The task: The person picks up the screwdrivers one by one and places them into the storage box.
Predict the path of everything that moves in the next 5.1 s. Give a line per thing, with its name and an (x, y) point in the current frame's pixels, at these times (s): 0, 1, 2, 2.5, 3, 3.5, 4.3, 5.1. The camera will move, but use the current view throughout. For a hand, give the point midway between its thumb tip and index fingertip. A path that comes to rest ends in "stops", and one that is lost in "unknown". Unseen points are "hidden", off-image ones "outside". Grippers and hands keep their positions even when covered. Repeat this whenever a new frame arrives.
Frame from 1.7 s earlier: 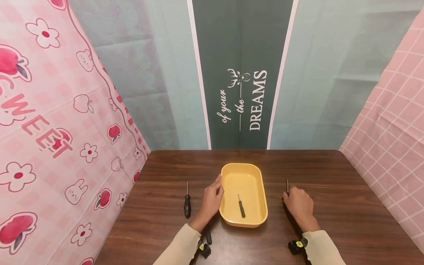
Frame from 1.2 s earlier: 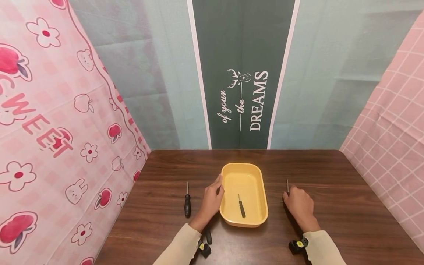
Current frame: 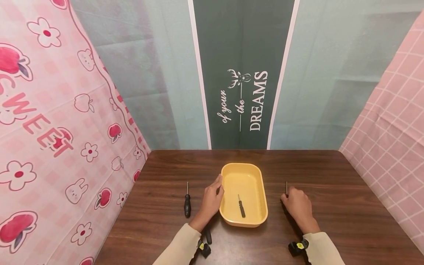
larger black-handled screwdriver: (287, 194) (285, 193) (284, 190) (283, 190) (282, 190) (279, 190) (276, 189) (274, 188)
right hand: (294, 200) (292, 197) (291, 193) (289, 193) (287, 193) (285, 192) (281, 192) (279, 192)

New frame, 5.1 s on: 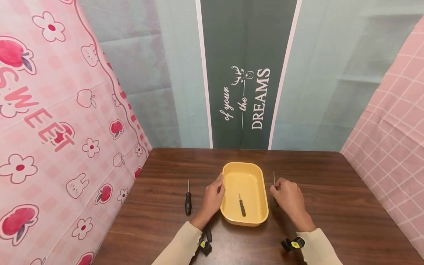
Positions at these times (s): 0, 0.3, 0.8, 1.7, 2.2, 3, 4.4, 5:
larger black-handled screwdriver: (276, 187) (274, 188) (273, 188) (272, 186) (270, 186) (267, 186) (259, 188) (257, 188)
right hand: (281, 190) (279, 191) (279, 191) (277, 188) (276, 188) (273, 188) (264, 189) (262, 190)

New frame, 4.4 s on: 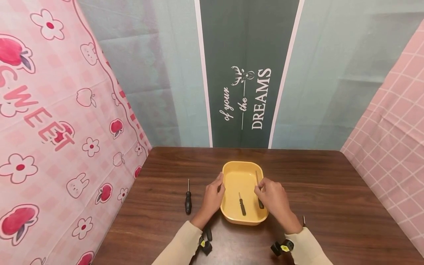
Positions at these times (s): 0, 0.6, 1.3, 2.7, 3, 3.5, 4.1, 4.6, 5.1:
larger black-handled screwdriver: (259, 188) (256, 188) (254, 190) (250, 192) stops
right hand: (264, 190) (261, 191) (259, 191) (256, 195) stops

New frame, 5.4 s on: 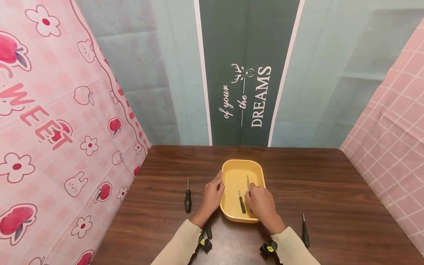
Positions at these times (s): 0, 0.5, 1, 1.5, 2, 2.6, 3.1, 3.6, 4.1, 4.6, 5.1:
right hand: (255, 195) (254, 195) (254, 197) (254, 197) (254, 198) (254, 200) (254, 202) (254, 202) (253, 202) stops

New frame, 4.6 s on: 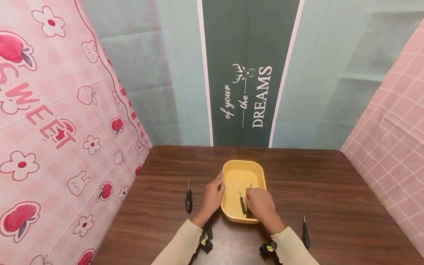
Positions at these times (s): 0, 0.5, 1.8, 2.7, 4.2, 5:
right hand: (254, 201) (251, 203) (249, 195) (252, 187) (268, 189) (275, 192)

